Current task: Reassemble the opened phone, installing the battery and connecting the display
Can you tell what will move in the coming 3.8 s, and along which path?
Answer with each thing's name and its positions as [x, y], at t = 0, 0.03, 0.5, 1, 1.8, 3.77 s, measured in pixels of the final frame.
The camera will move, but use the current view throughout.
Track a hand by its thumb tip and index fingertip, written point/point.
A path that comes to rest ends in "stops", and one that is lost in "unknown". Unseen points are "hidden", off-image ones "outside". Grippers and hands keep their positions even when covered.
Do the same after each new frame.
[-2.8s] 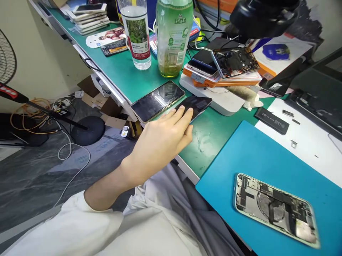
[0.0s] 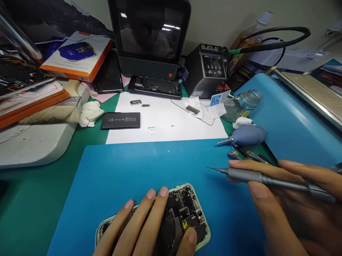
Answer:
gray precision screwdriver: hidden hidden [265, 175] [265, 240] [232, 231] hidden

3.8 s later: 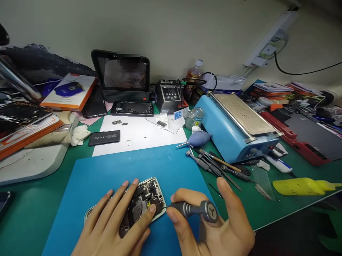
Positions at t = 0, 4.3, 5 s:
gray precision screwdriver: [190, 210] [154, 194] [186, 166]
left hand: [136, 216]/[156, 200] [134, 232]/[150, 203] [146, 218]/[154, 206]
right hand: [179, 199]/[213, 171] [153, 205]/[141, 185] [179, 167]/[188, 157]

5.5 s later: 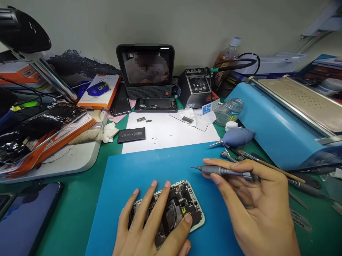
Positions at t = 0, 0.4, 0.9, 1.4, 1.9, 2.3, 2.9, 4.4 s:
gray precision screwdriver: [223, 172] [233, 179] [212, 210] [208, 210] [209, 212] [208, 212] stops
left hand: [187, 230]/[192, 214] [174, 222]/[181, 210] [182, 229]/[187, 212] [185, 232]/[193, 217] [177, 234]/[190, 217] [181, 235]/[189, 217] stops
right hand: [214, 172]/[225, 164] [231, 179]/[239, 171] [219, 199]/[210, 171] [215, 199]/[209, 171] [213, 202]/[209, 173] [210, 203]/[206, 173] [208, 201]/[204, 174] [207, 204]/[207, 173]

